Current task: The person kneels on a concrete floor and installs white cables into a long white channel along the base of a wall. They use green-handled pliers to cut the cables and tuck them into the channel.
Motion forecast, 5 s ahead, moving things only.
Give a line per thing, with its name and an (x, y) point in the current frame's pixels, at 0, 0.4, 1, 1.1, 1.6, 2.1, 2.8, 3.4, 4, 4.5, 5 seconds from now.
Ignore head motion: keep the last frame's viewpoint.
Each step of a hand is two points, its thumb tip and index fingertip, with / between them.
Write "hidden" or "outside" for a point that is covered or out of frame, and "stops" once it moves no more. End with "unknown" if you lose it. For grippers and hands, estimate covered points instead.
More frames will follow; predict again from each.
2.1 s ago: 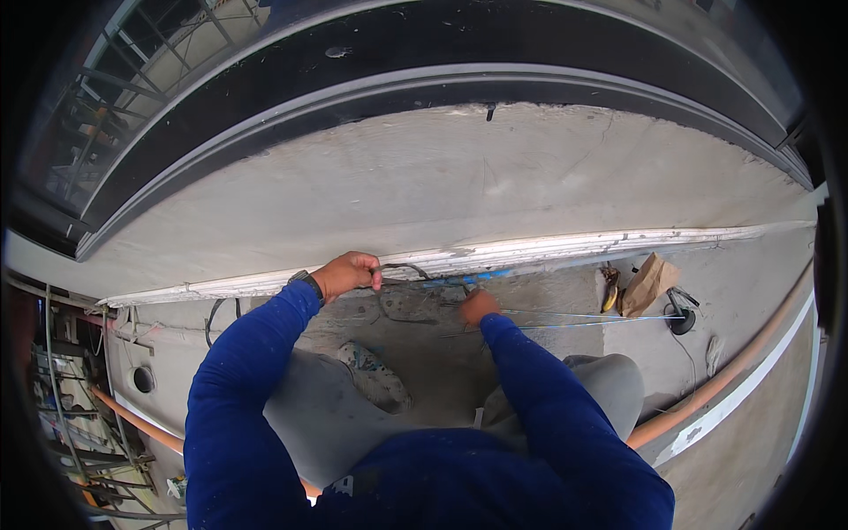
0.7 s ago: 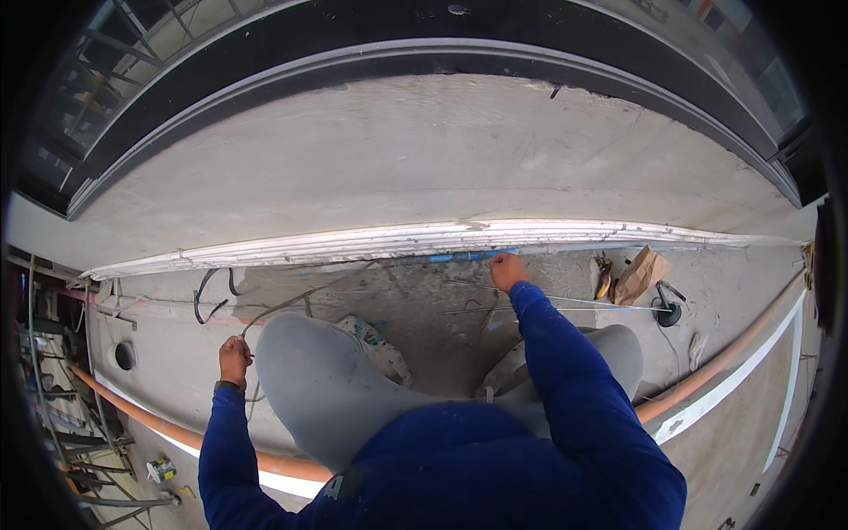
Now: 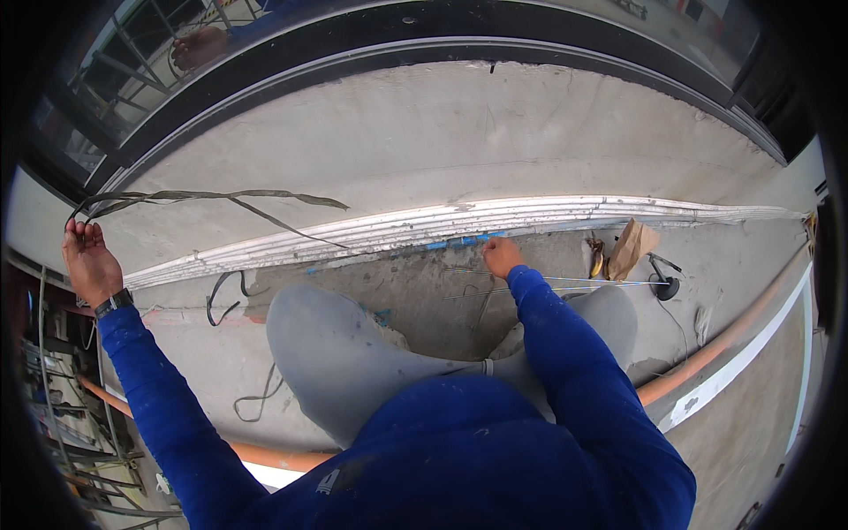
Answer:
long dark rubber strip: (199, 196) (150, 341) hidden hidden hidden hidden hidden hidden hidden hidden hidden
left hand: (67, 232)/(72, 219) (72, 344)/(65, 344) (297, 248)/(300, 232) (355, 243)/(366, 224) (409, 264)/(418, 247) (416, 273)/(425, 260) (451, 258)/(445, 245) (454, 265)/(451, 259) stops
right hand: (485, 251)/(484, 252) (483, 231)/(482, 234) (543, 210)/(544, 212) (541, 222)/(543, 223) (528, 227)/(529, 223) (507, 240)/(508, 238) (486, 249)/(488, 241) (477, 252)/(484, 254) stops

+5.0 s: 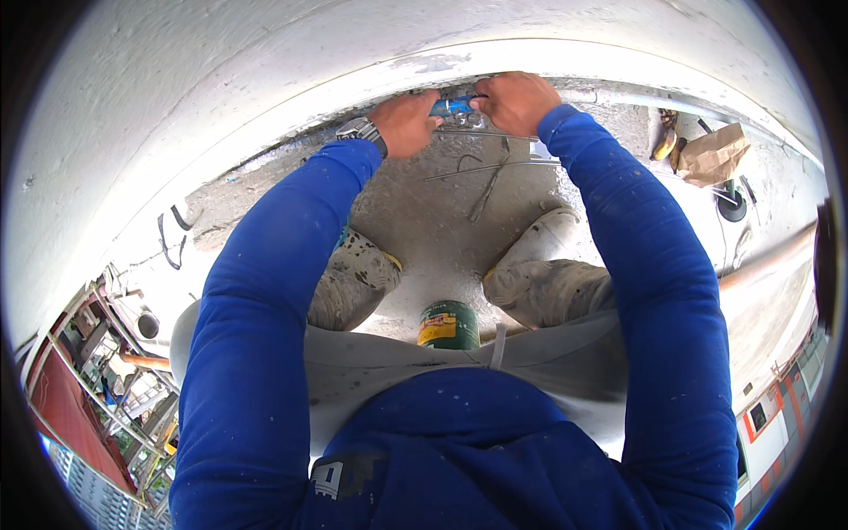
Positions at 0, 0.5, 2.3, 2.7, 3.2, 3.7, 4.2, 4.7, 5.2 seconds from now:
blue plastic pipe: (456, 106) (457, 103) (447, 149) stops
left hand: (436, 122)/(433, 107) (438, 116)/(433, 101) (311, 191)/(331, 138) (316, 186)/(339, 134) stops
right hand: (474, 100)/(490, 104) (473, 97)/(486, 98) (574, 194)/(574, 136) (574, 197)/(575, 137) (562, 200)/(564, 140) (564, 198)/(565, 139) unknown

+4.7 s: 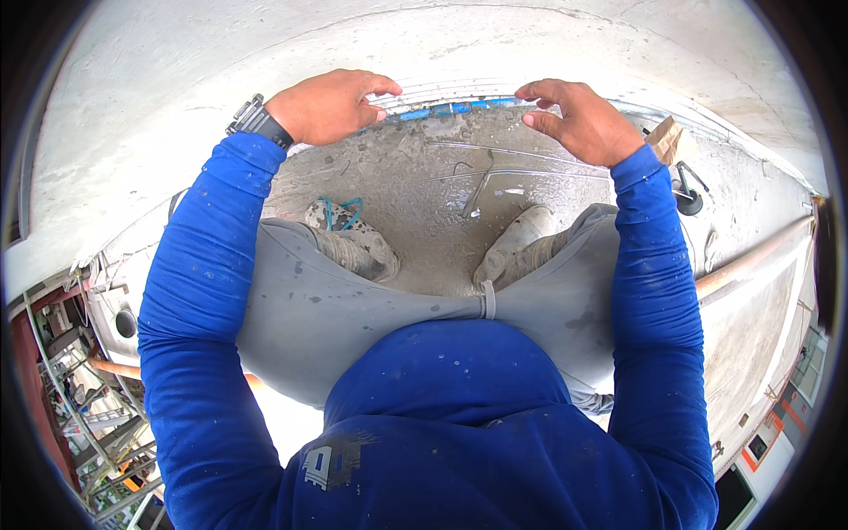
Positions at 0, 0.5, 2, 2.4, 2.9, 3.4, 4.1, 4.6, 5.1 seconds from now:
left hand: (380, 112)/(396, 89) (380, 112)/(396, 90) (381, 114)/(397, 92) (381, 115)/(397, 92) (381, 115)/(398, 92) (381, 117)/(397, 95) (373, 123)/(394, 100) (357, 152)/(369, 131) (344, 154)/(351, 137)

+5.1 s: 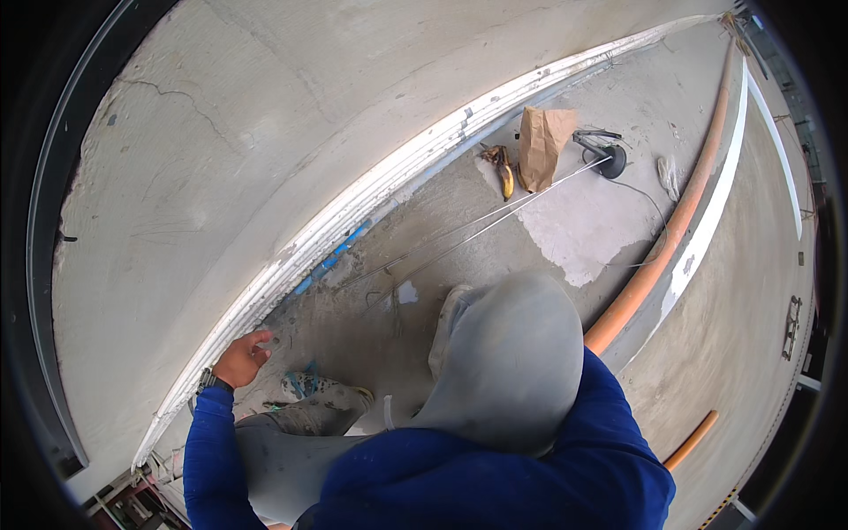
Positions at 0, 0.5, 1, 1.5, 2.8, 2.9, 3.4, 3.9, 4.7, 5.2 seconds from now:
brown paper bag: (543, 146) (539, 147) (545, 169) (548, 180) (561, 151) stops
green-handled pliers: hidden hidden hidden hidden hidden hidden hidden (290, 398) (229, 433) (170, 465)
short dark rubber strip: hidden hidden hidden hidden hidden hidden hidden (306, 419) (263, 449) (225, 473)
left hand: (267, 355)/(267, 335) (264, 354)/(263, 339) (266, 345)/(266, 332) (266, 343)/(265, 329) (265, 336)/(266, 320) (256, 337)/(256, 320) (229, 417)/(227, 409) (335, 433)/(338, 431) (289, 397)/(286, 393) (193, 485)/(186, 482)
right hand: (516, 297)/(522, 296) (552, 133)/(556, 109) (551, 195)/(550, 190) (555, 213)/(555, 207) (590, 160)/(596, 144) (593, 171)/(598, 153) (576, 230)/(573, 222) (527, 185)/(529, 182) (421, 324)/(424, 304) (248, 438)/(241, 412)

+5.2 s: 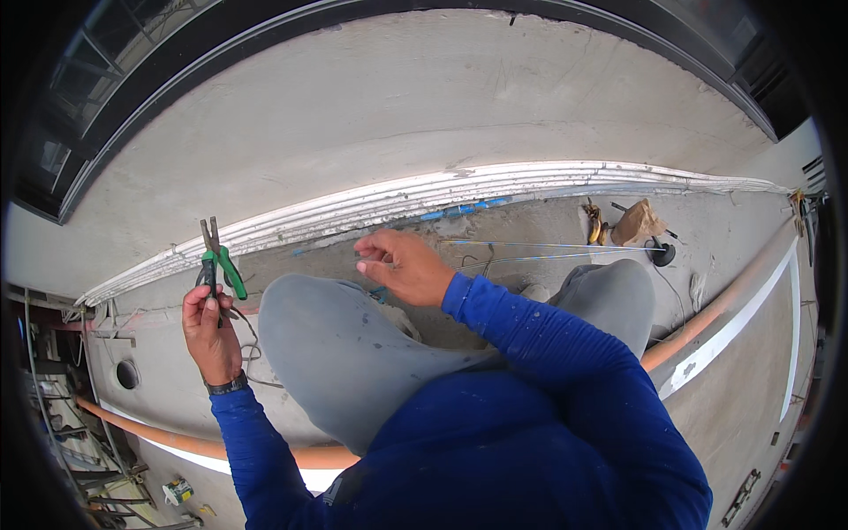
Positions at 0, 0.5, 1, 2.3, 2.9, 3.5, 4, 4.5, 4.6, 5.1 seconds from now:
green-handled pliers: (216, 256) (318, 235) (421, 222) (479, 252) (470, 249) stops
short dark rubber strip: (244, 325) (323, 308) hidden (308, 289) stops
left hand: (213, 300)/(208, 291) (353, 307)/(353, 278) (260, 392)/(251, 383) (440, 219)/(443, 226) stops
right hand: (365, 271)/(364, 251) (324, 251)/(310, 230) (424, 223)/(413, 217) (480, 266)/(480, 253) (469, 261)/(467, 252) (464, 266)/(462, 262) (463, 265)/(462, 260) (471, 262)/(478, 258) (471, 263)/(478, 260) (465, 267)/(472, 265)

